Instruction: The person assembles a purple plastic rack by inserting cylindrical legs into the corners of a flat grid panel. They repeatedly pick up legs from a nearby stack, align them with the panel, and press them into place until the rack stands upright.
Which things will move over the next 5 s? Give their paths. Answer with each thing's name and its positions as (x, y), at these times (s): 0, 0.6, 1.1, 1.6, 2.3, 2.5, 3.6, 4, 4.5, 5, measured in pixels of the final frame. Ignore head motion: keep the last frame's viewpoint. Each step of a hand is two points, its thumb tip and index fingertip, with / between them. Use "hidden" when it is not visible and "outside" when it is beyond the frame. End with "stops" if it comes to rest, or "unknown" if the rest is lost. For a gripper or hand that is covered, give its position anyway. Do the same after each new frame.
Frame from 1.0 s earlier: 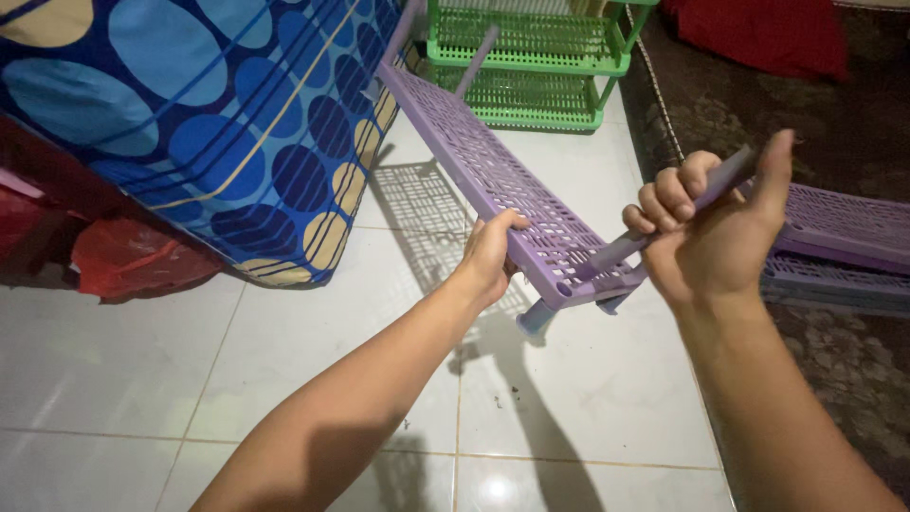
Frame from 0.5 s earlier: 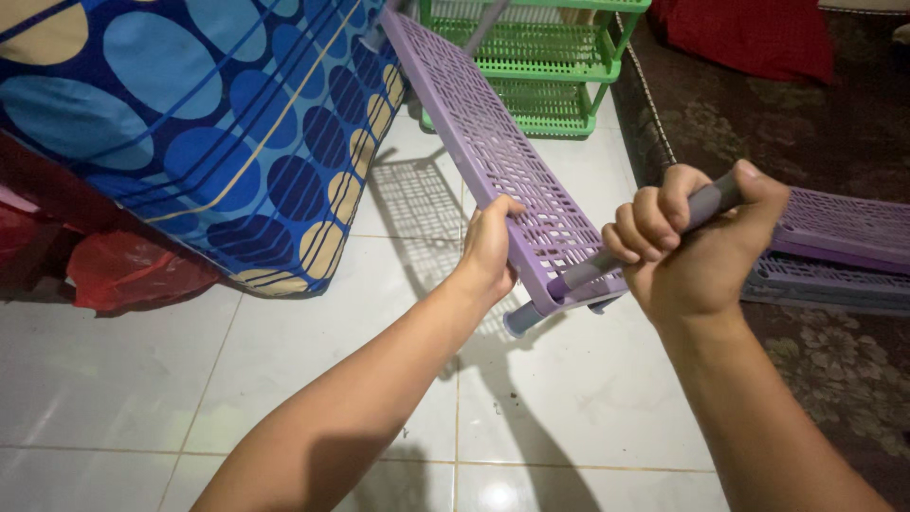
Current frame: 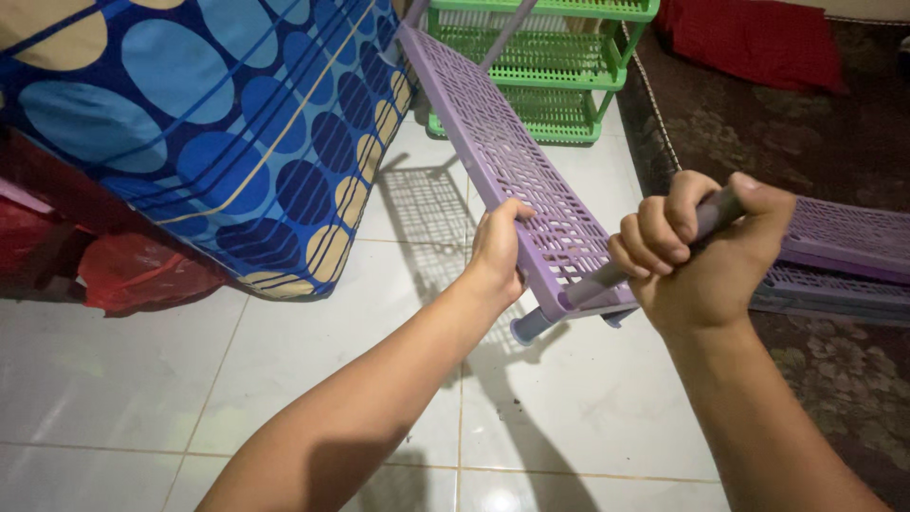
purple plastic grid rack panel: (505, 168) (508, 138) (522, 152) (521, 153) (534, 141) (511, 130) (477, 149) (480, 163) (543, 217) (534, 195)
purple cylindrical rack leg: (654, 249) (646, 259) (628, 255) (626, 251) (684, 250) (673, 241) (619, 241) (540, 240) (471, 298) (597, 304)
left hand: (528, 208)/(543, 202) (529, 197)/(535, 172) (534, 195)/(545, 184) (529, 192)/(536, 174) (548, 171)/(548, 145) (538, 165)/(533, 134) (515, 201)/(503, 174) (480, 206)/(495, 198) (485, 238)/(507, 252) (529, 250)/(536, 236)
right hand: (744, 174)/(700, 241) (742, 189)/(716, 230) (708, 160)/(724, 234) (724, 153)/(719, 214) (800, 137)/(804, 206) (768, 141)/(783, 207) (684, 142)/(677, 185) (596, 312)/(594, 322) (652, 251)/(625, 265) (655, 323)/(641, 335)

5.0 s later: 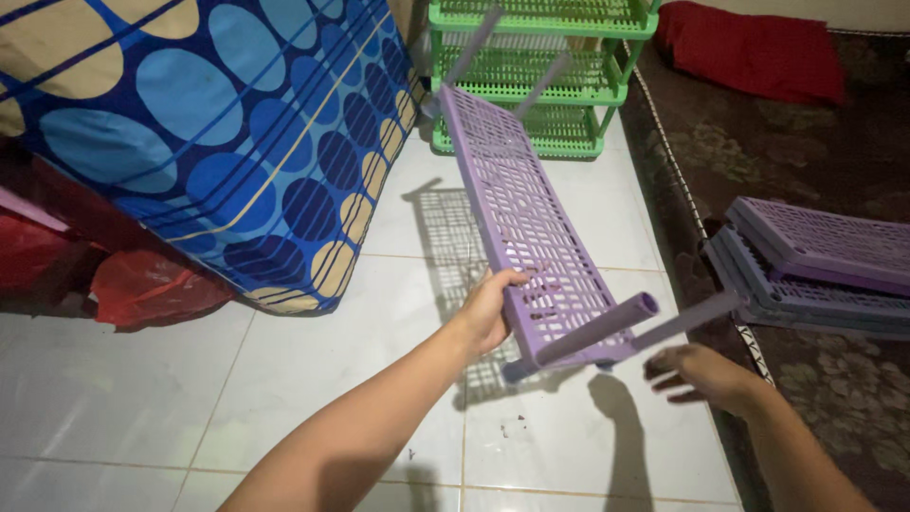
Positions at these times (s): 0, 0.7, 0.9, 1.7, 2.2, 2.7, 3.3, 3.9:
purple plastic grid rack panel: (526, 220) (508, 222) (491, 205) (554, 298) (518, 330) (505, 330) (499, 318) (562, 142)
purple cylindrical rack leg: (594, 331) (634, 327) (659, 308) (694, 352) (660, 397) (644, 389) (639, 349) (781, 192)
left hand: (522, 278)/(530, 261) (535, 269)/(539, 256) (550, 270)/(539, 248) (505, 336)/(510, 339) (377, 275)/(365, 261) (377, 292)/(374, 290) (380, 300)/(373, 293) (411, 93)/(382, 87)
right hand: (658, 347)/(644, 359) (639, 367)/(625, 376) (638, 328)/(609, 348) (677, 326)/(665, 315) (650, 358)/(635, 362) (658, 371)/(648, 399) (671, 330)/(648, 349) outside/(823, 150)

